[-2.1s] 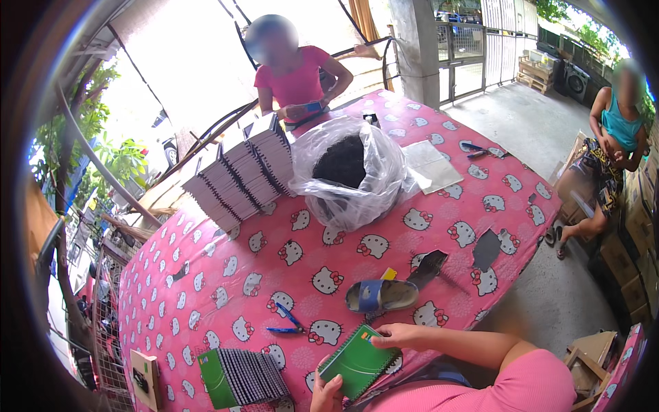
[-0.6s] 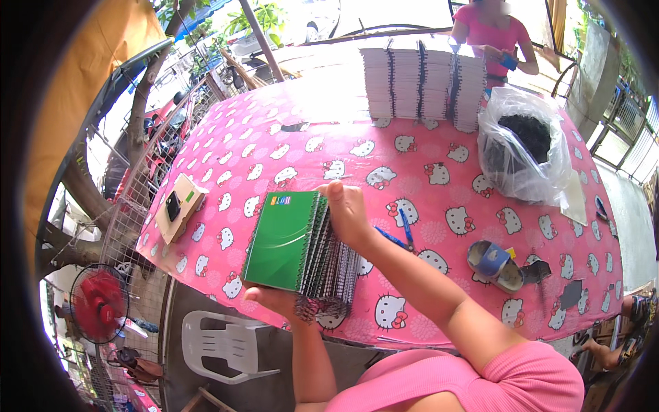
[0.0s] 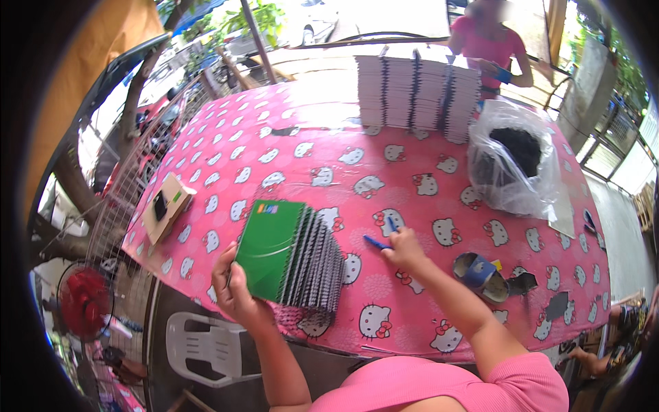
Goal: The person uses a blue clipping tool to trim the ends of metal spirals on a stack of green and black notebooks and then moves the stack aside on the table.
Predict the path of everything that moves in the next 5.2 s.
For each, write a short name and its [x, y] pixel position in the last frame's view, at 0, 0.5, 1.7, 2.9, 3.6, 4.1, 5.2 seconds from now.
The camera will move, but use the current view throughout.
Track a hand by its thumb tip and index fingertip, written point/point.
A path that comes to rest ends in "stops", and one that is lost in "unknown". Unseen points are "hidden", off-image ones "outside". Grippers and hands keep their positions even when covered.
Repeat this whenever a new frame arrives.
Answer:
blue-handled wire cutters: [387, 238] [459, 221] [349, 282] [315, 298] [324, 301] [322, 306] [325, 299]
left hand: [233, 268]/[233, 250] [223, 291]/[208, 272] [292, 321]/[273, 315] [286, 333]/[264, 324] [288, 321]/[272, 319] [289, 317]/[272, 316] [293, 315]/[275, 312]
right hand: [381, 252]/[392, 240] [456, 224]/[467, 219] [356, 293]/[352, 264] [329, 306]/[329, 265] [331, 315]/[348, 268] [332, 316]/[353, 281] [332, 311]/[354, 276]

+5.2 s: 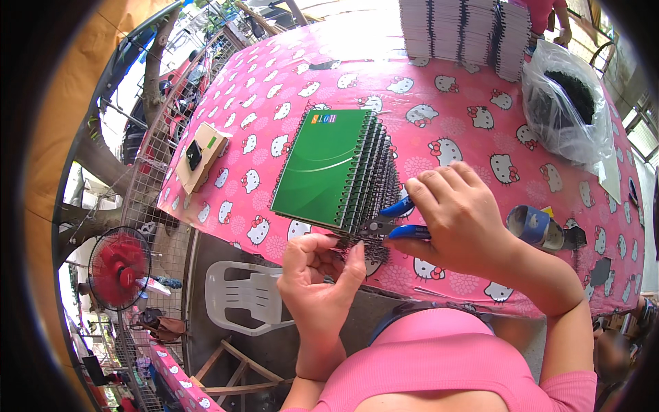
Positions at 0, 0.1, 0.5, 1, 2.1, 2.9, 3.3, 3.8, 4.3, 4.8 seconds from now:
blue-handled wire cutters: [396, 221] [396, 227] [397, 228] [396, 226] [405, 233] stops
bunch of black spiral wire clippings: hidden hidden hidden hidden [337, 254] [343, 253] [344, 254] [349, 252] [352, 251] [344, 256]
left hand: [354, 245]/[331, 241] [354, 245]/[332, 241] [355, 247]/[333, 245] [358, 246]/[334, 243] [356, 250]/[330, 241] [363, 248]/[336, 236] [362, 250]/[338, 238] [368, 250]/[342, 230] [368, 247]/[344, 238] [366, 247]/[342, 238]
right hand: [398, 240]/[426, 199] [398, 250]/[425, 210] [394, 243]/[420, 193] [396, 240]/[427, 207] [402, 252]/[427, 219] [404, 252]/[427, 225] [400, 251]/[427, 229] [405, 251]/[423, 221] [404, 246]/[429, 226] [410, 251]/[430, 229]

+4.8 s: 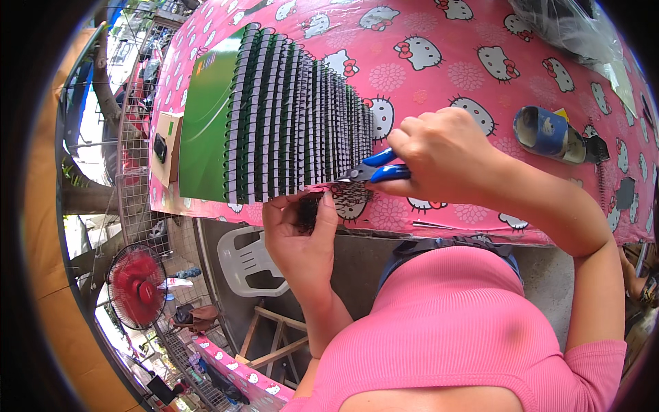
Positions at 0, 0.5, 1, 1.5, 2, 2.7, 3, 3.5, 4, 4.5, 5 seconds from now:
blue-handled wire cutters: [379, 168] [387, 161] [384, 157] [379, 164] [377, 162] [380, 162] [391, 171] [393, 164] [389, 165] [387, 171] [392, 174]
bunch of black spiral wire clippings: [307, 212] [311, 209] [326, 204] [330, 201] [328, 203] [324, 205] [320, 206] [334, 200] [341, 203] stops
left hand: [330, 194]/[300, 190] [339, 192]/[310, 187] [348, 189]/[319, 181] [352, 188]/[326, 182] [345, 189]/[322, 185] [346, 191]/[322, 188] [343, 191]/[316, 186] [355, 189]/[330, 185] [358, 192]/[340, 189] stops
right hand: [391, 185]/[411, 152] [392, 176]/[408, 138] [392, 172]/[405, 136] [392, 176]/[400, 140] [388, 174]/[395, 138] [389, 173]/[397, 137] [396, 183]/[414, 153] [396, 178]/[411, 147] [396, 178]/[403, 142] [398, 187]/[414, 158] [399, 192]/[418, 165]

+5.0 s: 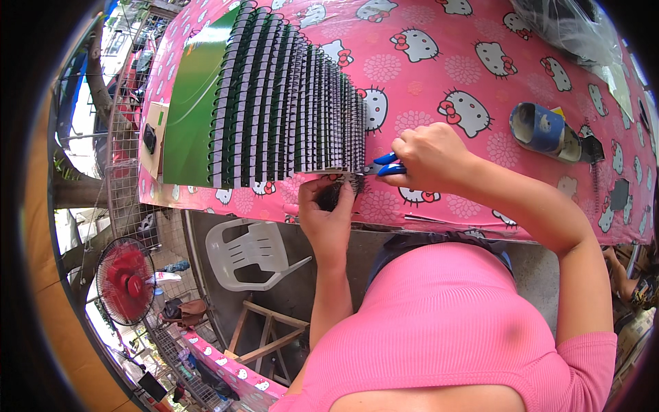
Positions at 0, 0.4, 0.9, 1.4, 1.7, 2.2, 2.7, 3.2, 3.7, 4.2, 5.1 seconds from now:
blue-handled wire cutters: [384, 166] [384, 165] [391, 163] [394, 161] [384, 165] [381, 163] [380, 164] [423, 140] [437, 144] stops
bunch of black spiral wire clippings: [328, 195] [334, 192] [337, 193] [338, 193] [342, 190] [351, 189] [349, 193] [360, 203] [537, 19] hidden hidden
left hand: [348, 183]/[331, 181] [354, 181]/[334, 178] [354, 183]/[334, 179] [359, 184]/[342, 181] [361, 182]/[343, 178] [366, 183]/[351, 176] [364, 185]/[349, 180] [376, 197]/[363, 191] [558, 17]/[537, 9] [592, 68]/[564, 42] [446, 285]/[441, 281]
right hand: [391, 184]/[411, 157] [392, 181]/[412, 156] [396, 180]/[414, 154] [396, 173]/[412, 147] [397, 184]/[411, 161] [392, 178]/[405, 153] [387, 171]/[398, 146] [422, 163]/[433, 108] [508, 223]/[510, 206] [546, 275]/[542, 263] [516, 265]/[508, 250]

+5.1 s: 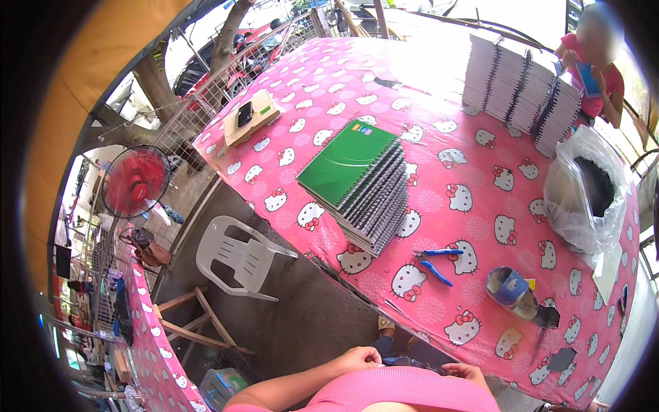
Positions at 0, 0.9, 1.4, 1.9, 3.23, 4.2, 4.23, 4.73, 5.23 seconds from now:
blue-handled wire cutters: [433, 261] [433, 261] [433, 261] [436, 250] [379, 235] [383, 241] stops
left hand: [383, 365]/[381, 364] [374, 343]/[377, 340] [327, 292]/[339, 283] [389, 166]/[404, 134] [384, 202]/[382, 191] [394, 202]/[373, 198] [395, 202]/[373, 198] [389, 195]/[370, 194] [385, 194]/[370, 192]
right hand: [444, 378]/[444, 367] [426, 367]/[428, 359] [442, 314]/[460, 285] [432, 268]/[439, 243] [380, 241]/[384, 235] [383, 235]/[386, 239] [382, 235]/[384, 237] [382, 242]/[386, 235] [383, 240]/[389, 239]

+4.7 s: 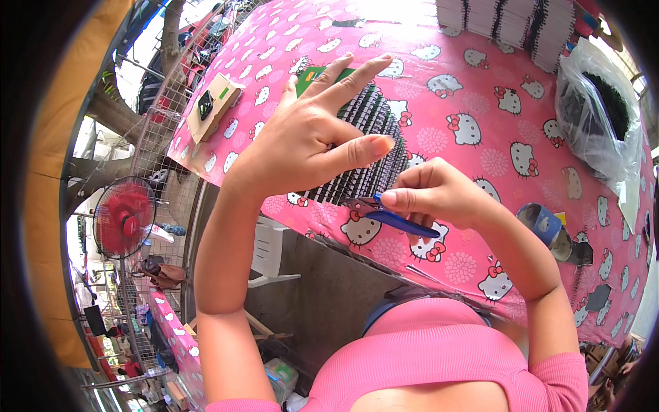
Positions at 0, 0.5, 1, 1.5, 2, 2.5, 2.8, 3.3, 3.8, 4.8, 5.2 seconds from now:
blue-handled wire cutters: [383, 211] [383, 212] [389, 210] [390, 207] [392, 208] [400, 198] [404, 204] [399, 204] [398, 210] [403, 202] [408, 207]
left hand: [378, 156]/[353, 157] [372, 156]/[351, 155] [370, 155]/[351, 154] [361, 153]/[346, 153] [360, 156]/[346, 151] [368, 158]/[334, 151] [357, 155]/[330, 150] [352, 153]/[331, 150] [354, 156]/[332, 149] [348, 155]/[335, 147] [348, 159]/[335, 148]
right hand: [385, 215]/[388, 201] [385, 211]/[393, 205] [387, 203]/[398, 211] [390, 198]/[399, 205] [392, 209]/[401, 206] [398, 212]/[405, 200] [405, 221]/[405, 188] [397, 215]/[401, 197] [396, 207]/[405, 208] [400, 215]/[404, 198] [407, 222]/[409, 189]

